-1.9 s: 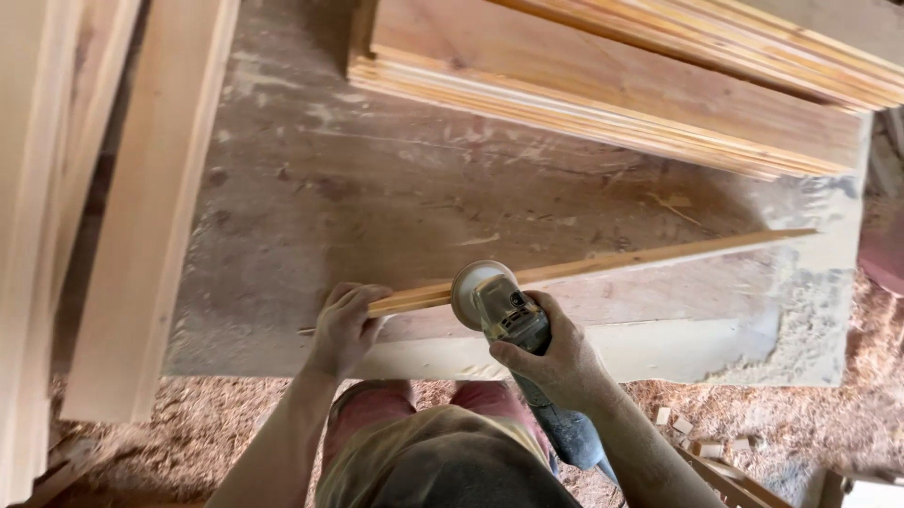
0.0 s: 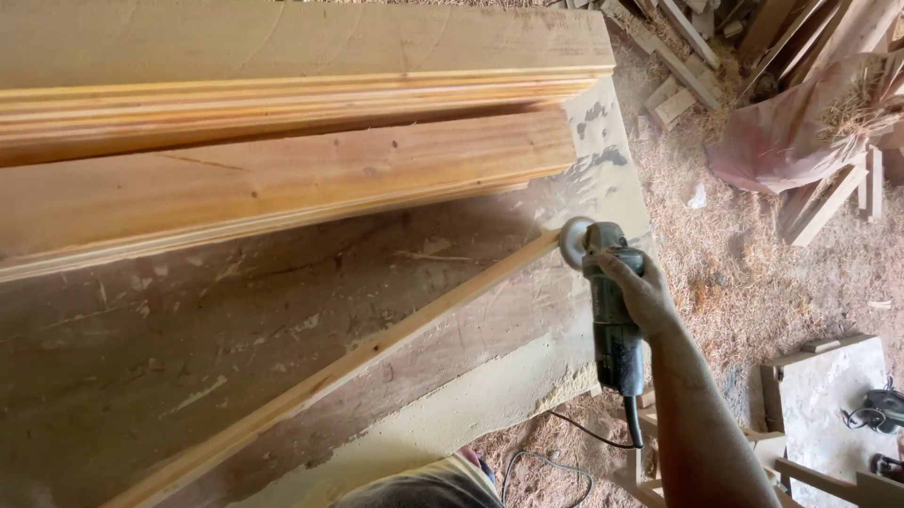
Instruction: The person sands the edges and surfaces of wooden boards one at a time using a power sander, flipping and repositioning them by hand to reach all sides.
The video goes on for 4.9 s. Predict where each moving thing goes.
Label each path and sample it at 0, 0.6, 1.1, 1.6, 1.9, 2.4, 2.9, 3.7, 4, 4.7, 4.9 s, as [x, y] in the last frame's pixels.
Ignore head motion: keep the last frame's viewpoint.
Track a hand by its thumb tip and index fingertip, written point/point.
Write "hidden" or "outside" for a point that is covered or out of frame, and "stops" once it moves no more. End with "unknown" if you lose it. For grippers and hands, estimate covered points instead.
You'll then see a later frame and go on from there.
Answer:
dark green corded disc sander: [610, 299] [604, 284] [542, 340] [349, 471] outside outside outside outside outside outside outside
long pale wooden board: hidden hidden [359, 354] [340, 350] [338, 367] [327, 407] [305, 397] [283, 383] [283, 383] [305, 375] [305, 377]
right hand: [602, 262]/[611, 255] [596, 246]/[602, 242] [522, 309]/[527, 287] [283, 481]/[324, 406] outside/[238, 487] outside/[349, 479] outside outside outside outside outside

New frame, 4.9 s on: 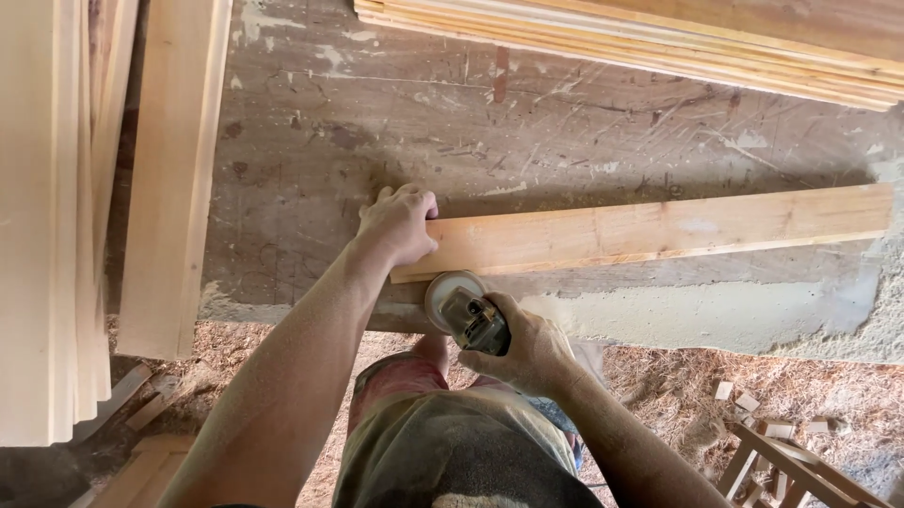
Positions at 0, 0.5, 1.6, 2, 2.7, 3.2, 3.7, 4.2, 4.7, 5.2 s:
dark green corded disc sander: [497, 341] [568, 341] [752, 329] [826, 325] outside outside [875, 325] [871, 315] outside [833, 358]
long pale wooden board: [643, 231] [654, 236] [639, 235] [624, 238] [572, 248] [541, 251] [541, 247] [527, 254] [516, 262] [623, 246]
left hand: [433, 249]/[431, 219] [431, 256]/[428, 223] [440, 263]/[432, 233] [439, 268]/[429, 239] [403, 278]/[396, 258] [371, 289]/[367, 270] [375, 282]/[372, 256] [368, 287]/[366, 266] [377, 284]/[373, 261] [438, 300]/[415, 250]
right hand: [460, 363]/[484, 298] [536, 359]/[556, 299] [728, 331]/[736, 289] [804, 319]/[807, 284] outside/[890, 276] outside [857, 319]/[855, 287] [844, 320]/[849, 274] outside/[901, 273] [857, 334]/[843, 311]

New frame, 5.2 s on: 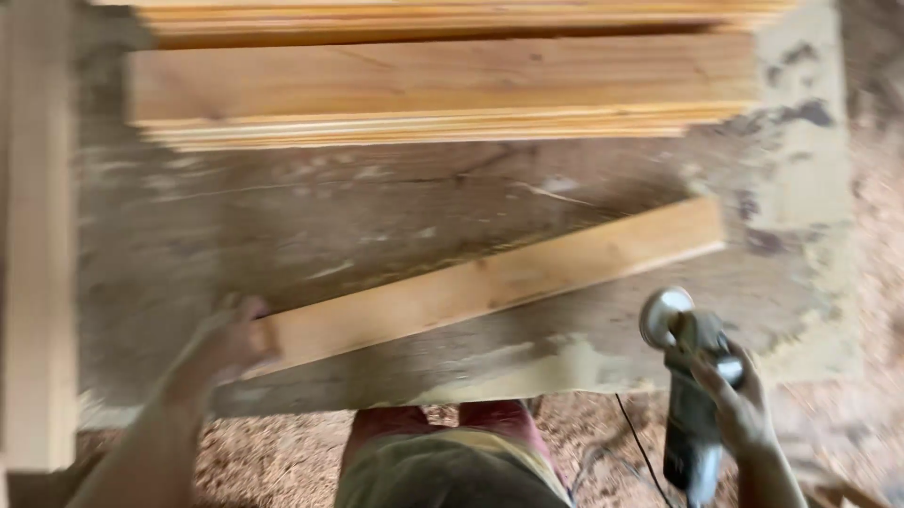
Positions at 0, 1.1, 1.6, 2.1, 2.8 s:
dark green corded disc sander: [694, 395] [435, 424] [379, 424] [303, 421] [464, 405]
long pale wooden board: [487, 285] [499, 304] [492, 307] [476, 309] [504, 301]
left hand: [280, 352]/[261, 305] [312, 352]/[310, 325] [317, 342]/[317, 327] [304, 339]/[308, 322] [310, 347]/[310, 329]
right hand: [704, 368]/[711, 341] [405, 397]/[465, 350] [340, 398]/[408, 350] [256, 415]/[324, 357] [427, 379]/[483, 340]

